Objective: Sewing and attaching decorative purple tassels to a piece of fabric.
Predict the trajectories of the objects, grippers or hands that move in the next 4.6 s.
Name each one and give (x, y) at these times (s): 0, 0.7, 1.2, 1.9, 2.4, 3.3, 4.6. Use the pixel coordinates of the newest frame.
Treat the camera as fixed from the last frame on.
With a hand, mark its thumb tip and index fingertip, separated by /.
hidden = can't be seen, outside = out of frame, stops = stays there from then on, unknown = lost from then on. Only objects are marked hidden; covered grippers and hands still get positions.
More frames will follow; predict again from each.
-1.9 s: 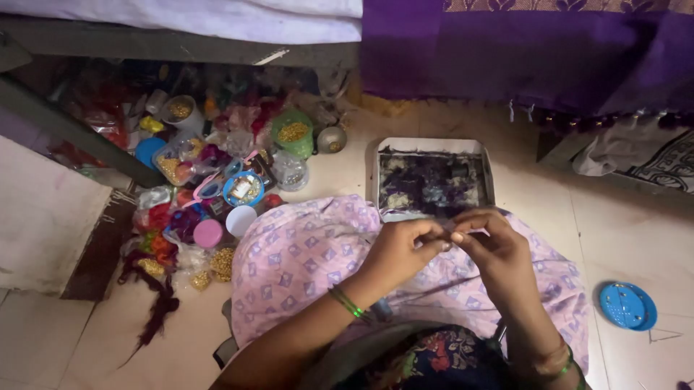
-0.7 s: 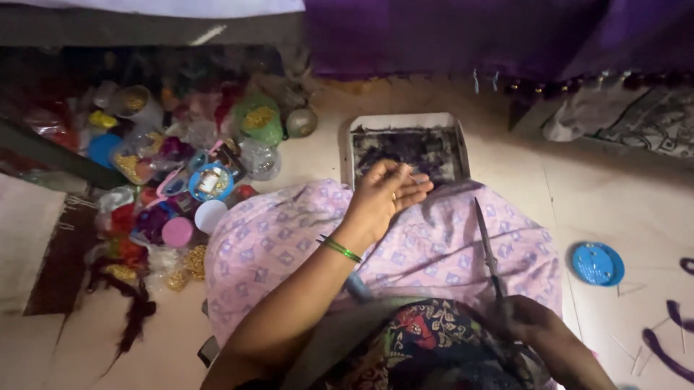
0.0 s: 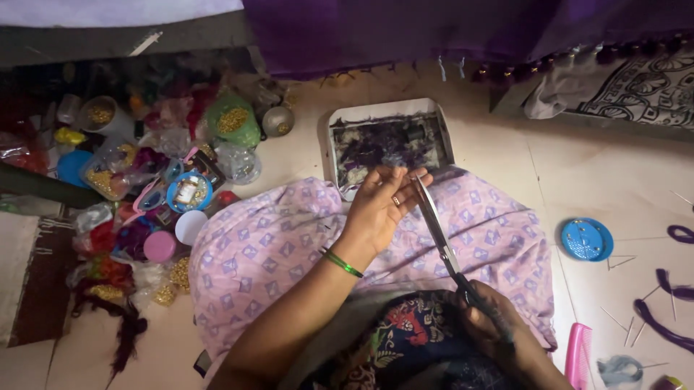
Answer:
large black-handled scissors: (449, 258) (478, 262) (449, 285) stops
small sewing needle: (413, 178) hidden hidden hidden (389, 198) (393, 212) hidden
left hand: (397, 171)/(398, 175) (399, 179)/(406, 177) (419, 224)/(419, 220) (414, 221)/(408, 220) (379, 200)/(379, 199) (394, 215)/(392, 213) (385, 240)/(388, 218)
right hand: (472, 311)/(465, 308) (488, 307)/(493, 294) (428, 239)/(429, 230) (417, 230)/(422, 212) (439, 213)/(446, 184) (408, 221)/(410, 209) (387, 235)/(385, 206)

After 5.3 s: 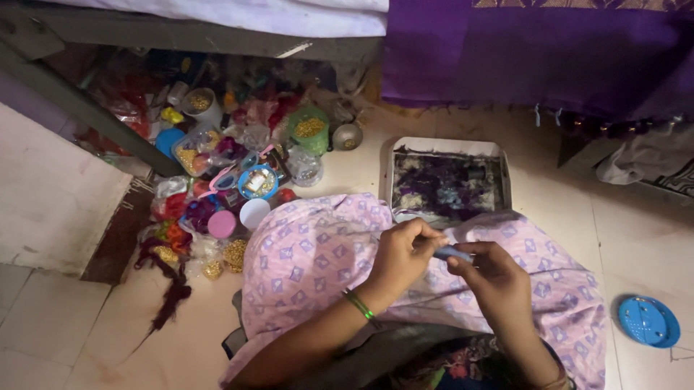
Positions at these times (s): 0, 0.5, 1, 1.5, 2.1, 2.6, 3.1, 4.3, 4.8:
blue-grey thread spool: (452, 255) (462, 252) (554, 251) (578, 215) (579, 246) (568, 271) (418, 300) hidden hidden
length of pale blue thread: hidden hidden hidden hidden (406, 217) (382, 237) hidden (408, 207) hidden
left hand: (444, 241)/(438, 240) (436, 255)/(440, 253) (363, 221)/(374, 212) (350, 213)/(349, 222) (396, 220)/(397, 230) (370, 237)/(369, 235) (417, 243)/(422, 249) (399, 213)/(396, 214) (451, 230)/(455, 240)
right hand: (455, 261)/(461, 249) (475, 265)/(483, 261) (549, 212)/(548, 209) (561, 207)/(568, 208) (551, 249)/(559, 243) (545, 264)/(554, 255) (404, 315)/(399, 287) (424, 223)/(420, 212) (488, 224)/(474, 207)

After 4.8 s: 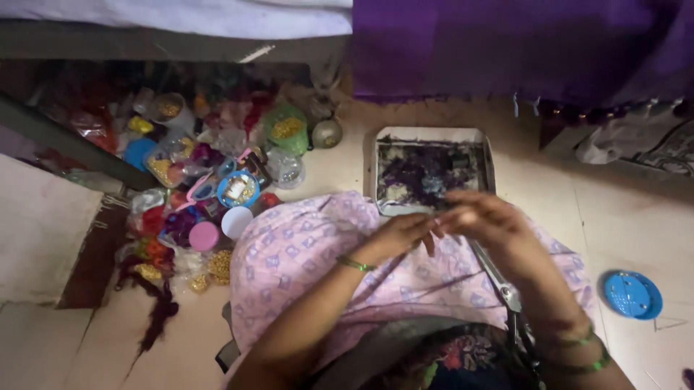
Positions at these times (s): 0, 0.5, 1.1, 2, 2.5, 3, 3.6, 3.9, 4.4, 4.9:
length of pale blue thread: hidden hidden hidden (491, 159) (420, 192) (414, 191) (433, 196) (432, 187) (430, 169) (415, 164)
left hand: (431, 224)/(435, 233) (390, 218)/(389, 220) (434, 160)/(436, 167) (449, 157)/(450, 165) (381, 121)/(364, 121) (231, 154)/(233, 153) (297, 169)/(304, 146) (466, 186)/(473, 180) (404, 141)/(402, 145) (379, 129)/(379, 137)
right hand: (464, 218)/(449, 201) outside/(686, 210) (463, 180)/(457, 153) (534, 154)/(530, 154) (438, 200)/(429, 197) (460, 201)/(457, 206) (475, 191)/(470, 197) (483, 187)/(476, 193) (475, 189)/(461, 199) (474, 192)/(457, 202)

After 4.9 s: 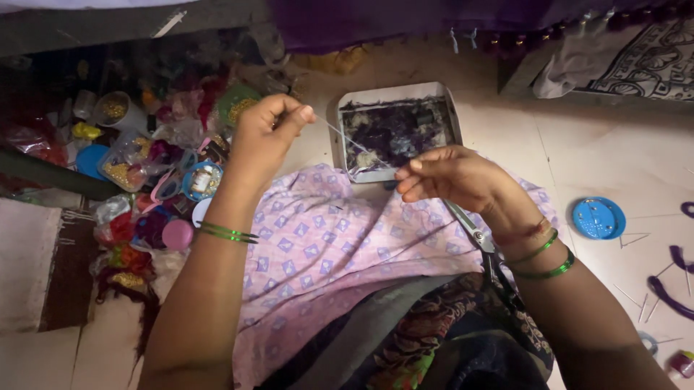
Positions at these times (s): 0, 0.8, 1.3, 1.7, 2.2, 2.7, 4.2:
large black-handled scissors: (484, 242) (484, 242) (484, 242) (484, 242) (484, 242) (484, 242) (488, 265)
length of pale blue thread: (354, 142) (375, 167) hidden hidden hidden hidden hidden
left hand: (308, 112)/(310, 120) (187, 179)/(184, 178) (280, 185)/(279, 164) (410, 167)/(425, 184) (407, 194)/(412, 186) (431, 202)/(429, 194) (396, 177)/(396, 178)
right hand: (418, 161)/(404, 174) (457, 153)/(457, 156) (419, 192)/(413, 185) (447, 217)/(416, 189) (451, 190)/(440, 186) (448, 202)/(447, 199) (504, 330)/(502, 305)

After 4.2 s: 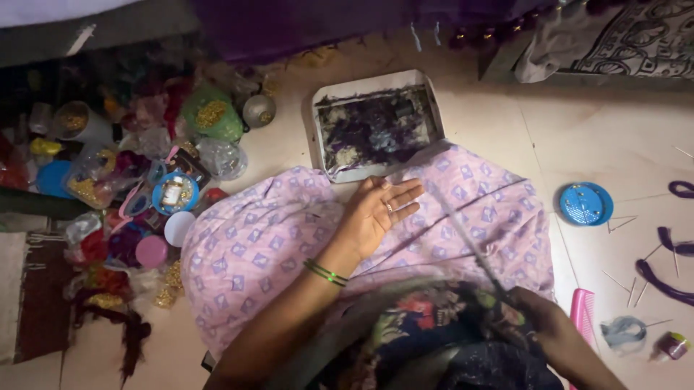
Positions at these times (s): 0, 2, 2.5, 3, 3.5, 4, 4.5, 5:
large black-handled scissors: (485, 264) (429, 217) stops
right hand: (505, 330)/(501, 304) (578, 251)/(563, 245) (467, 208)/(472, 210) (434, 250)/(431, 234) (415, 253)/(413, 238) (410, 257)/(408, 245) (412, 262)/(408, 250) (414, 269)/(408, 258)

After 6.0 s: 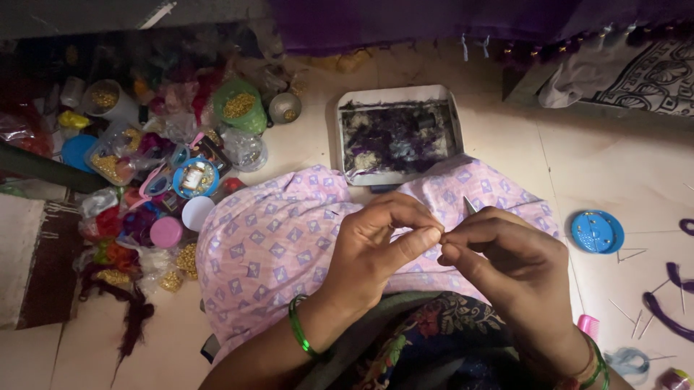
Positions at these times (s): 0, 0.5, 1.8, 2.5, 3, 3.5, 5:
left hand: (431, 240)/(431, 235) (430, 241)/(431, 236) (438, 256)/(442, 255) (436, 256)/(438, 248) unknown
right hand: (454, 256)/(447, 248) (453, 259)/(446, 248) (472, 259)/(458, 237) (460, 250)/(461, 243) (520, 227)/(505, 231) (517, 230)/(507, 219) (452, 243)/(451, 230)

